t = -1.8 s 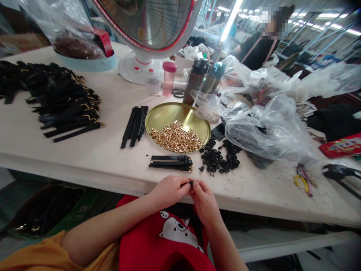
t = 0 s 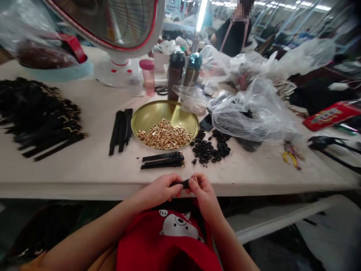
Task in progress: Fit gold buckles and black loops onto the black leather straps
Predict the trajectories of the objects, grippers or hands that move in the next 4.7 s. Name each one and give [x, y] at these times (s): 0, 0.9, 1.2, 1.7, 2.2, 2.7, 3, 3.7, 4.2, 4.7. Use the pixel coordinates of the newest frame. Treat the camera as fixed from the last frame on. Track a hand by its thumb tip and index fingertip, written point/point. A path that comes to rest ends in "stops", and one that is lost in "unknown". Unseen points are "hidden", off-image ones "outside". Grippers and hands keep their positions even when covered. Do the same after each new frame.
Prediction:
black leather strap: [183, 184] [175, 192] [177, 189] [170, 159] hidden hidden hidden hidden hidden hidden
black leather strap: hidden hidden hidden hidden [108, 141] [150, 153] [167, 189] [171, 185] [178, 172] [176, 185]
small black loop: hidden hidden hidden hidden hidden hidden [193, 147] [193, 159] [192, 165] [183, 182]
left hand: [183, 188]/[183, 192] [173, 200]/[176, 193] [173, 193]/[177, 191] [169, 164]/[170, 159] [114, 135]/[111, 135] [144, 157]/[151, 149] [177, 183]/[182, 175] [178, 179]/[186, 172] [176, 172]/[178, 177] [173, 187]/[169, 196]
right hand: [190, 180]/[191, 181] [181, 191]/[183, 187] [178, 190]/[180, 186] [177, 158]/[174, 157] [178, 165]/[178, 156] [205, 157]/[203, 154] [195, 145]/[197, 147] [195, 157]/[193, 154] [194, 165]/[194, 162] [185, 181]/[185, 177]

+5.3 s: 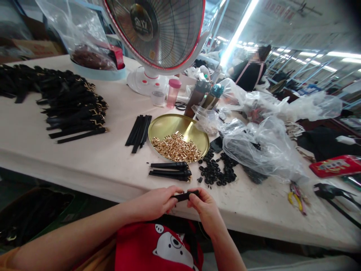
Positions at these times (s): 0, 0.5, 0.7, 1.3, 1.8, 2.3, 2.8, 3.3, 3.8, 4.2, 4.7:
black leather strap: [182, 197] [175, 164] [174, 164] [181, 181] [180, 195] [185, 192] [183, 197] [183, 201] [183, 201] [185, 199] [184, 206]
gold buckle: hidden hidden [192, 153] [189, 186] [190, 192] [181, 195] [178, 197] [177, 201] [178, 200] [179, 199] [179, 206]
left hand: [178, 201]/[185, 196] [176, 168]/[176, 173] [175, 168]/[174, 173] [186, 186]/[181, 190] [179, 198]/[176, 204] [183, 197]/[177, 204] [181, 200]/[175, 209] [180, 206]/[176, 215] [180, 206]/[175, 213] [181, 205]/[176, 210] [184, 212]/[180, 218]
right hand: [188, 195]/[187, 192] [193, 153]/[192, 155] [193, 151]/[192, 153] [184, 191]/[187, 180] [192, 189]/[191, 184] [188, 193]/[186, 199] [181, 201]/[180, 199] [182, 203]/[182, 205] [181, 205]/[181, 204] [183, 201]/[183, 201] [184, 207]/[183, 207]

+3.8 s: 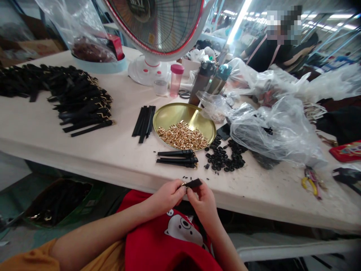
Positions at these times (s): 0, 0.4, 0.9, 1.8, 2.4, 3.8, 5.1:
black leather strap: [190, 185] [191, 183] [191, 189] [188, 177] [192, 174] [191, 179] [194, 188]
small black loop: hidden hidden hidden [213, 168] [199, 178] [198, 178] hidden
left hand: [187, 189]/[183, 196] [188, 189]/[183, 194] [191, 194]/[187, 200] [192, 179]/[189, 185] [196, 175]/[195, 179] [191, 181]/[188, 188] [186, 189]/[190, 182]
right hand: [188, 188]/[188, 188] [190, 185]/[190, 185] [191, 190]/[190, 191] [214, 170]/[214, 169] [202, 177]/[203, 177] [202, 178]/[202, 179] [202, 183]/[195, 186]

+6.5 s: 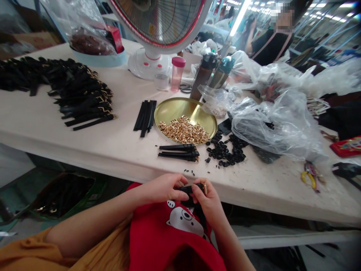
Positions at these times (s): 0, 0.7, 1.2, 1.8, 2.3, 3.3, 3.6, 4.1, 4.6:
black leather strap: [187, 190] [189, 191] [189, 190] [190, 191] [190, 194] [189, 192] [191, 196] [191, 199] [190, 196]
gold buckle: [205, 189] [201, 192] [203, 191] [207, 191] [206, 196] [207, 196] [207, 199] [208, 202] [207, 199]
left hand: [187, 197]/[190, 189] [187, 191]/[189, 189] [187, 190]/[191, 189] [187, 191]/[194, 185] [187, 192]/[191, 192] [190, 196]/[187, 198] [188, 196]/[181, 205] [193, 196]/[184, 205] [191, 195]/[185, 202]
right hand: [194, 185]/[195, 184] [192, 188]/[193, 191] [193, 188]/[192, 189] [195, 189]/[196, 190] [195, 191]/[193, 190] [197, 189]/[194, 184] [195, 195]/[192, 191] [195, 196]/[195, 198] [194, 194]/[194, 196]

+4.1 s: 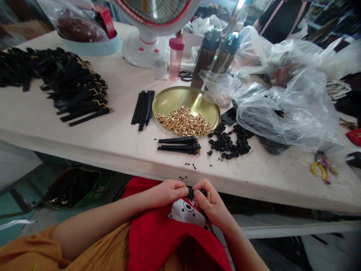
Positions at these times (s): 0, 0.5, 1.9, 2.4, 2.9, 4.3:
gold buckle: [208, 196] [207, 193] [206, 205] [204, 199] [204, 195] [199, 198]
left hand: [192, 191]/[183, 200] [190, 190]/[185, 197] [189, 204]/[186, 211] [191, 203]/[190, 206] [189, 202]/[185, 206] [187, 202]/[183, 209]
right hand: [195, 191]/[195, 192] [194, 188]/[194, 190] [193, 196]/[188, 190] [195, 191]/[191, 187] [194, 189]/[191, 184] [192, 194]/[186, 186]

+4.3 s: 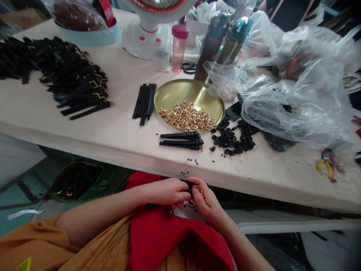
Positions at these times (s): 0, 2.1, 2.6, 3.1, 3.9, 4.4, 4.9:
black leather strap: hidden hidden [145, 83] [173, 151] [183, 161] [181, 168] [181, 172]
small black loop: hidden hidden hidden hidden [210, 143] [207, 148] [206, 153]
left hand: [189, 197]/[185, 203] [134, 105]/[134, 101] [140, 95]/[142, 91] [181, 150]/[185, 148] [194, 153]/[200, 146] [194, 162]/[201, 156] [196, 165]/[202, 162]
right hand: [194, 189]/[188, 181] [195, 151]/[197, 144] [202, 148]/[198, 143] [241, 138]/[239, 136] [214, 138]/[213, 135] [210, 148]/[211, 145] [208, 151]/[207, 148]

